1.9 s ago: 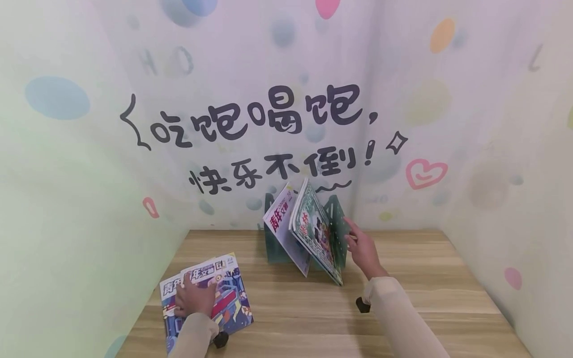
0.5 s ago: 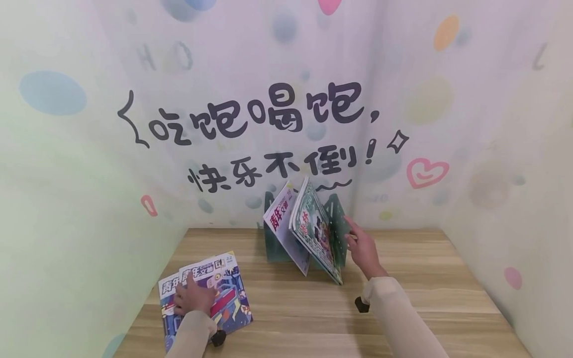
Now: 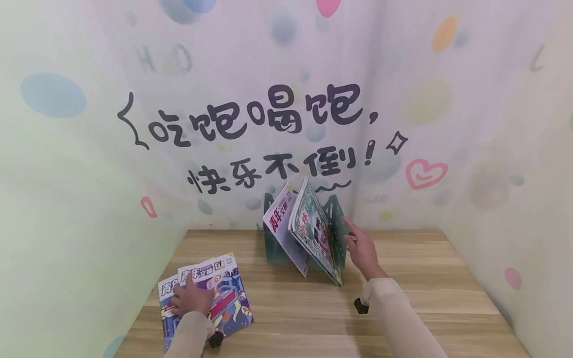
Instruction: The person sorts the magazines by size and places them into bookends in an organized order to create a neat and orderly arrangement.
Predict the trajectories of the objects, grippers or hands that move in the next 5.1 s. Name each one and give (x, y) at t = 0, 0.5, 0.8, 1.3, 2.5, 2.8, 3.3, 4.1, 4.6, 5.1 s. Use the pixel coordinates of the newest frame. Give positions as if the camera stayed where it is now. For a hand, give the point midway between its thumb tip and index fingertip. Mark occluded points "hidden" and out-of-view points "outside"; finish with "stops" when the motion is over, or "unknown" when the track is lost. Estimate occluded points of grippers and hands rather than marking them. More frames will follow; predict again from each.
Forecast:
purple illustrated magazine: (215, 296) (217, 296) (218, 296) (222, 293) (229, 281) (230, 278) (228, 271) (223, 263) (225, 258) (229, 253)
left hand: (199, 282) (194, 286) (192, 287) (195, 283) (207, 263) (208, 259) (208, 253) (209, 246) (210, 242) (213, 239)

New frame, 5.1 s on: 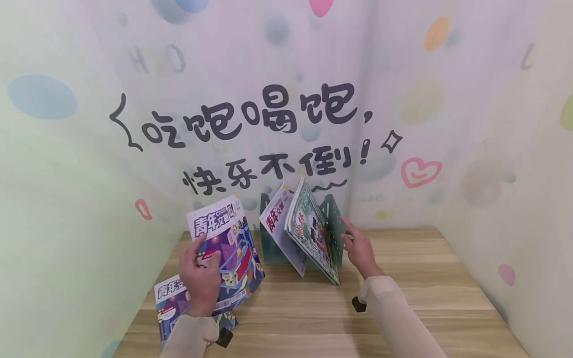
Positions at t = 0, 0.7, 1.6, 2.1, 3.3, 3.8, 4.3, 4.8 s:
purple illustrated magazine: (226, 255) (235, 255) (253, 257) (265, 255) (274, 256) (275, 259) (276, 260) (275, 253)
left hand: (209, 240) (219, 244) (240, 246) (251, 241) (256, 239) (258, 240) (259, 241) (258, 235)

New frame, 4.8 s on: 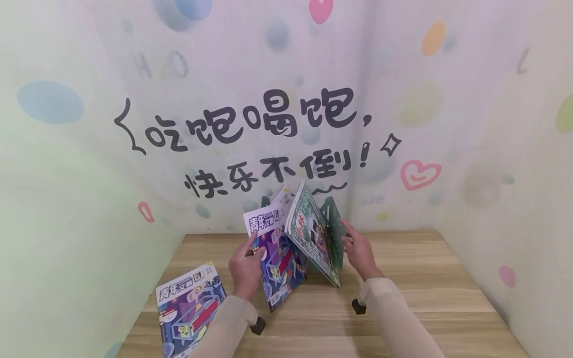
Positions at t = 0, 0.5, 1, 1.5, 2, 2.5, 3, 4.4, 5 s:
purple illustrated magazine: (276, 256) (277, 249) (278, 244) (280, 242) (282, 240) (284, 239) stops
left hand: (259, 237) (262, 236) (264, 237) (267, 239) (269, 238) (270, 237) (272, 235) (277, 236) (277, 239)

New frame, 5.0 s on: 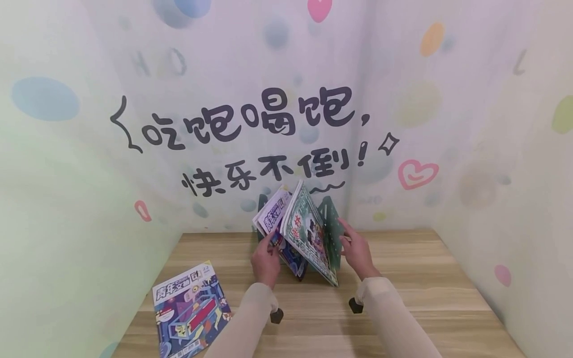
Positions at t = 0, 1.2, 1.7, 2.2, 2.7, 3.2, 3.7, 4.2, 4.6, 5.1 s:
left hand: (275, 238) (266, 245) (240, 250) (226, 256) (219, 259) (209, 261) (198, 269) (192, 277) (190, 283) (188, 290)

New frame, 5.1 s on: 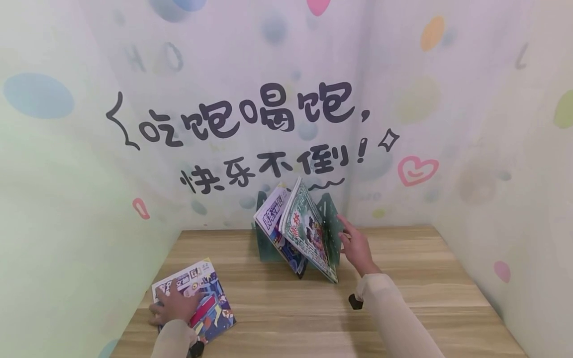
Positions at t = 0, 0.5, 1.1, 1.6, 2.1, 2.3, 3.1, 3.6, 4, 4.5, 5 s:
purple illustrated magazine: (192, 307) (193, 307) (193, 307) (195, 305) (202, 303) (205, 303) (216, 303) (221, 297) (220, 292) (221, 283) (223, 274)
left hand: (188, 287) (186, 288) (187, 287) (183, 287) (184, 286) (187, 287) (193, 284) (199, 276) (199, 271) (200, 261) (199, 253)

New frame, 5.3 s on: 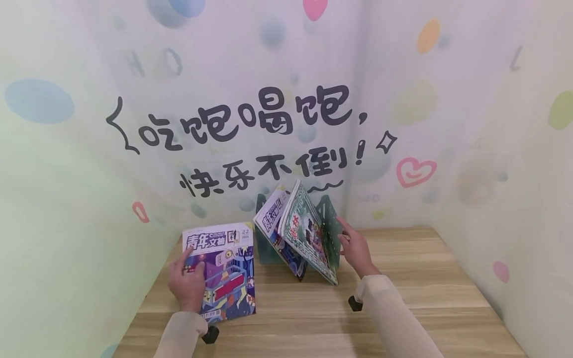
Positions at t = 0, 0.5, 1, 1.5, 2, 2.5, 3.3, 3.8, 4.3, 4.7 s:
purple illustrated magazine: (219, 271) (216, 261) (216, 254) (222, 246) (232, 242) (240, 238) (254, 242) (257, 244) (262, 245) (269, 245)
left hand: (194, 253) (190, 245) (187, 240) (193, 235) (203, 231) (213, 231) (230, 228) (234, 229) (239, 229) (246, 230)

